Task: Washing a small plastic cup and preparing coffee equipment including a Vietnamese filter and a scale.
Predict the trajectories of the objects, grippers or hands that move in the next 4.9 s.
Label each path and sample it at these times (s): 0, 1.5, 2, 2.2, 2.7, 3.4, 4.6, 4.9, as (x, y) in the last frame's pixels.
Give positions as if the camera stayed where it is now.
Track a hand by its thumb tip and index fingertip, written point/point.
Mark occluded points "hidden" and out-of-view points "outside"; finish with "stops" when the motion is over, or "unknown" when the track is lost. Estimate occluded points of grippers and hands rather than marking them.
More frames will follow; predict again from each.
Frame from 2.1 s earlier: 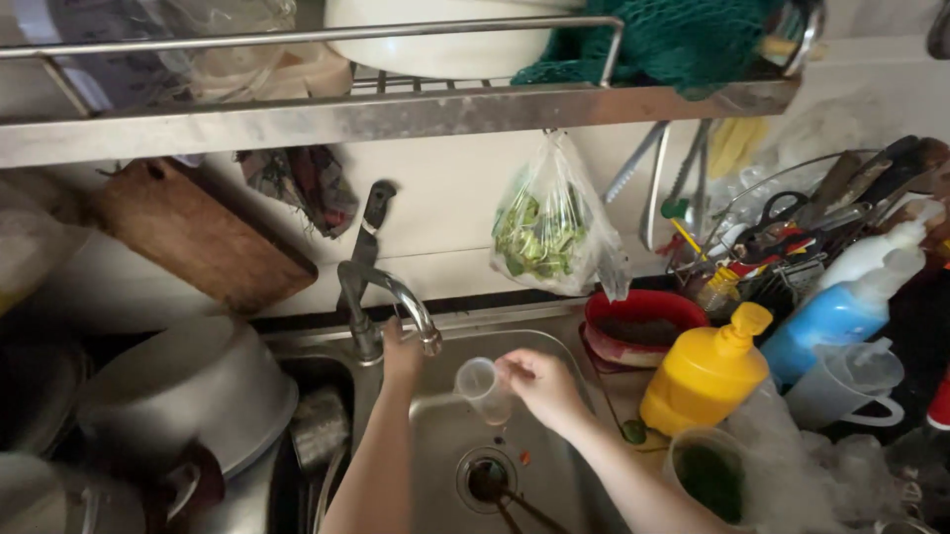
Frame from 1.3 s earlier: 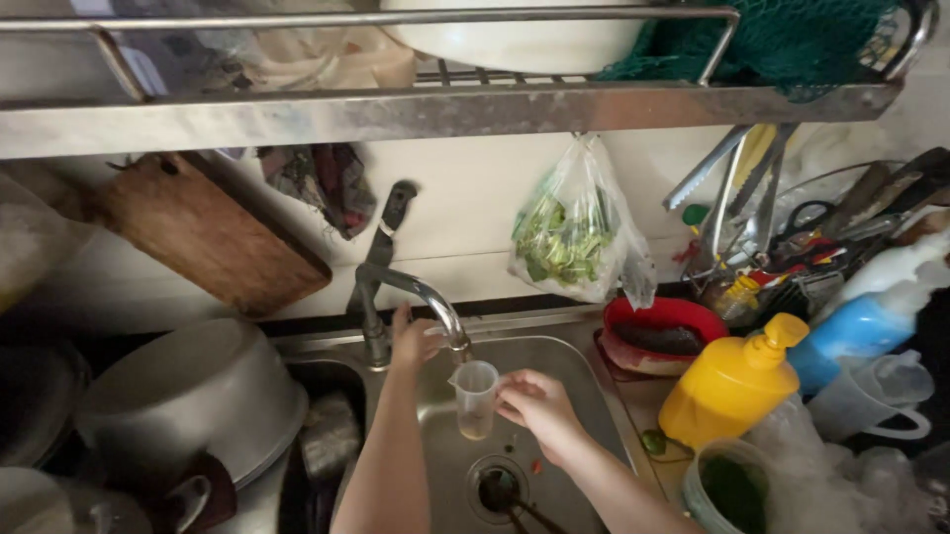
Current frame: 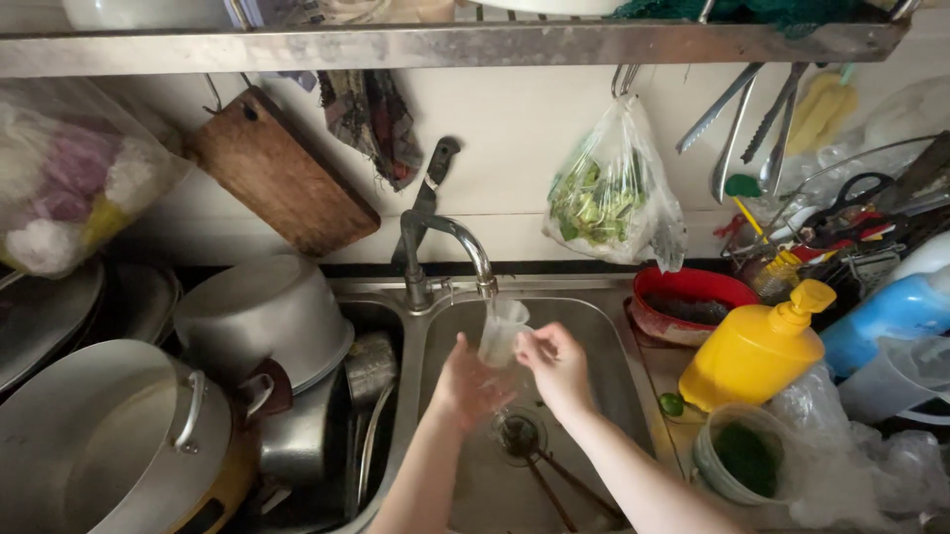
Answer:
small clear plastic measuring cup: (502, 332) (635, 351) (736, 320) (747, 321) (719, 325) (578, 351) (532, 367) (522, 351)
left hand: (464, 336)/(494, 353) (603, 336)/(615, 350) (701, 312)/(721, 321) (712, 307)/(734, 320) (687, 305)/(710, 311) (561, 328)/(557, 318) (524, 353)/(507, 341) (508, 349)/(506, 343)
right hand: (520, 338)/(522, 347) (845, 259)/(839, 237) (794, 276)/(789, 271) (797, 276)/(791, 272) (823, 307)/(808, 290) (572, 401)/(544, 350) (527, 410)/(510, 379) (534, 349)/(523, 359)

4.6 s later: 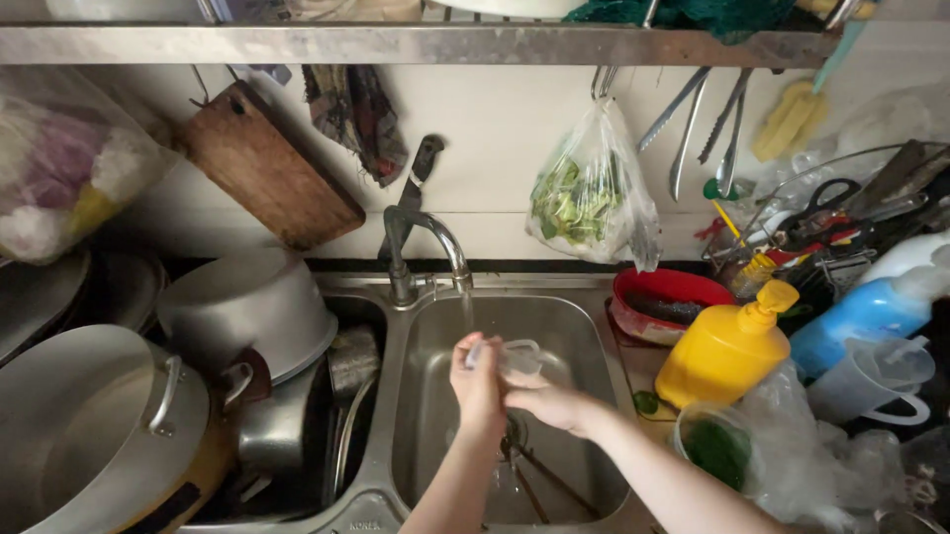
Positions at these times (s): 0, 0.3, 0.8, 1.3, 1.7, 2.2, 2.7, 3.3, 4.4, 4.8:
small clear plastic measuring cup: (508, 360) (499, 345) (464, 358) (444, 343) (481, 324) (453, 339) (466, 324) (476, 347) (467, 343) (477, 326)
left hand: (499, 346)/(484, 335) (484, 342)/(484, 337) (413, 369)/(452, 358) (417, 344)/(442, 330) (453, 317)/(470, 322) (417, 348)/(427, 337) (436, 347)/(444, 341) (426, 348)/(428, 332) (426, 335)/(434, 326) (431, 321)/(440, 313)
right hand: (502, 402)/(487, 372) (510, 342)/(499, 352) (442, 334)/(468, 348) (444, 358)/(443, 348) (478, 330)/(499, 326) (457, 351)/(467, 314) (479, 329)/(483, 320) (504, 349)/(492, 349) (482, 350)/(478, 347) (488, 335)/(497, 341)

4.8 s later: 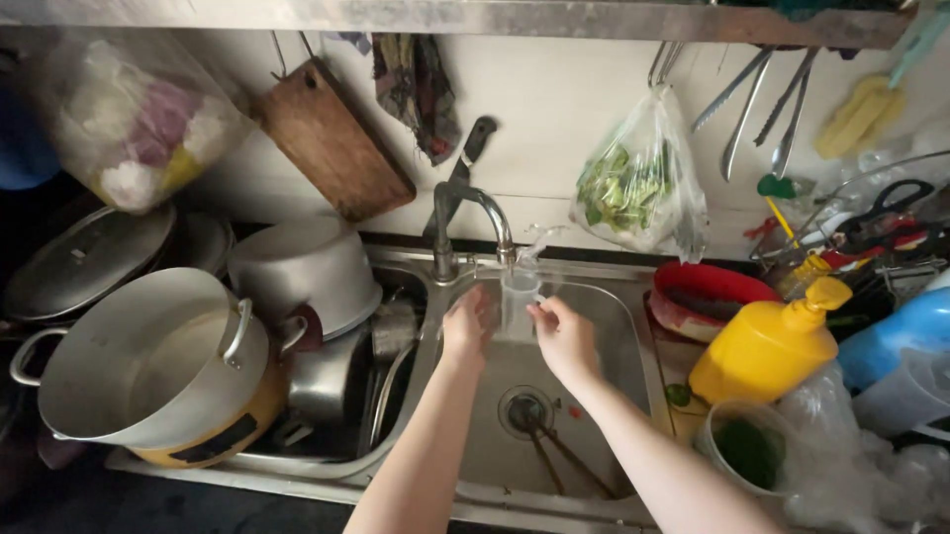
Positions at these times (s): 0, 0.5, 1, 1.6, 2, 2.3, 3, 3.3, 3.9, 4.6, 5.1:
small clear plastic measuring cup: (520, 300) (520, 319) (534, 304) (535, 316) (521, 310) (500, 306) (506, 314) (514, 324) (505, 318) (511, 308) (518, 307)
left hand: (476, 293)/(483, 288) (480, 281)/(489, 281) (520, 287)/(528, 300) (515, 297)/(515, 297) (496, 279)/(500, 285) (472, 304)/(485, 307) (473, 315)/(499, 313) (482, 323)/(507, 324) (476, 322)/(499, 316) (477, 292)/(498, 300) (471, 294)/(481, 291)
right hand: (529, 308)/(536, 315) (540, 315)/(530, 324) (551, 309)/(541, 310) (534, 350)/(510, 337) (515, 329)/(493, 300) (500, 278)/(512, 288) (490, 274)/(490, 277) (501, 288)/(506, 301) (520, 299)/(521, 304) (527, 301)/(528, 304) (539, 300)/(537, 306)

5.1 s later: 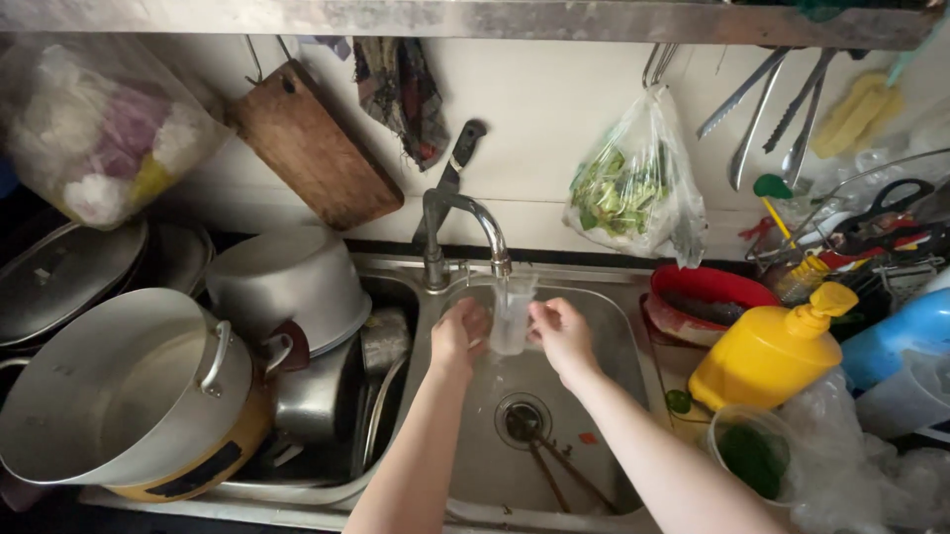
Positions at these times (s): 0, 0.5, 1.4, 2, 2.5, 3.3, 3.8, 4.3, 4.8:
small clear plastic measuring cup: (512, 314) (508, 313) (529, 309) (506, 306) (496, 313) (501, 330) (515, 349) (503, 332) (513, 323)
left hand: (463, 302)/(473, 297) (480, 301)/(495, 303) (495, 290)/(503, 287) (472, 305)/(493, 309) (482, 322)/(473, 308) (467, 315)/(469, 306) (494, 299)/(493, 289) (475, 294)/(480, 312) (492, 308)/(498, 311)
right hand: (534, 307)/(532, 313) (535, 312)/(539, 286) (520, 327)/(506, 317) (489, 316)/(525, 320) (514, 307)/(512, 305) (509, 334)/(505, 323) (537, 346)/(523, 350) (522, 320)/(511, 332) (528, 315)/(523, 320)

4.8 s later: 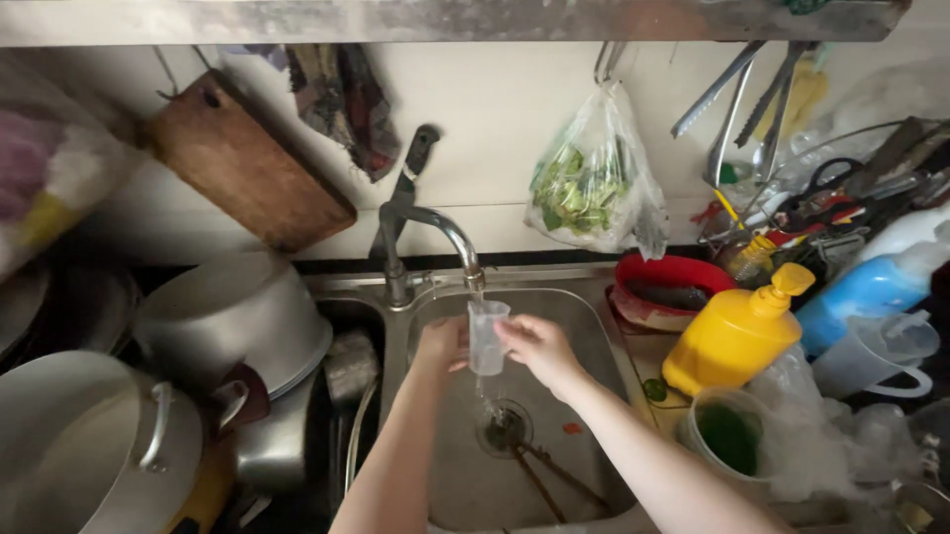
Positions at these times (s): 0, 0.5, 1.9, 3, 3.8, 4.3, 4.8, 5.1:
small clear plastic measuring cup: (487, 337) (498, 308) (535, 333) (560, 340) (552, 407) (596, 308) (429, 525) outside
left hand: (460, 320)/(466, 322) (485, 320)/(504, 326) (449, 328)/(451, 332) (428, 251)/(438, 263) (485, 367)/(469, 359) (482, 340)/(493, 340) (461, 530)/(416, 478) outside
right hand: (501, 326)/(496, 331) (519, 296)/(520, 313) (555, 341)/(533, 344) (567, 344)/(559, 353) (554, 385)/(561, 400) (618, 301)/(623, 311) (449, 495)/(462, 477) outside

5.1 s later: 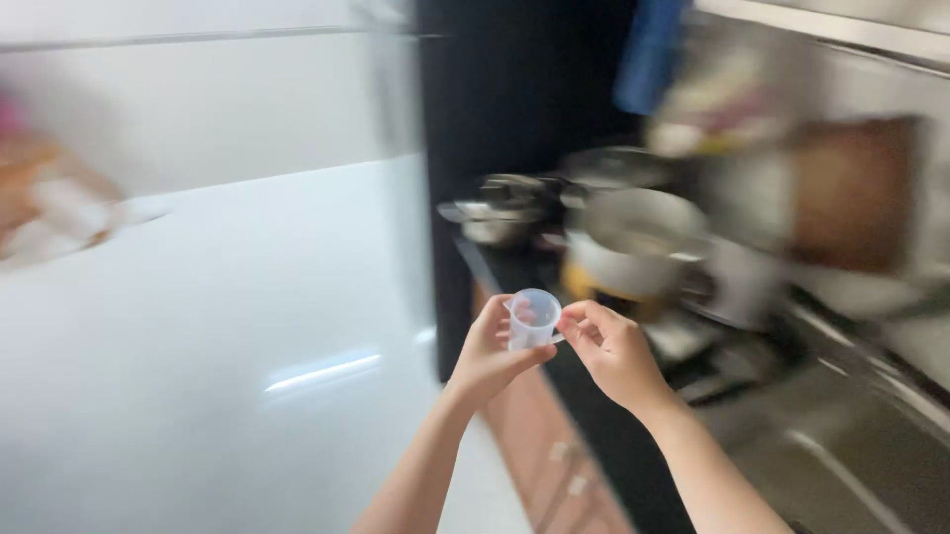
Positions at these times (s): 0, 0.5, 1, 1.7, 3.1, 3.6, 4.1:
small clear plastic measuring cup: (531, 322) outside outside outside outside outside outside
left hand: (555, 352)/(531, 304) (32, 436)/outside outside outside outside outside outside
right hand: (561, 324)/(563, 320) (53, 393)/(60, 384) outside outside outside outside outside

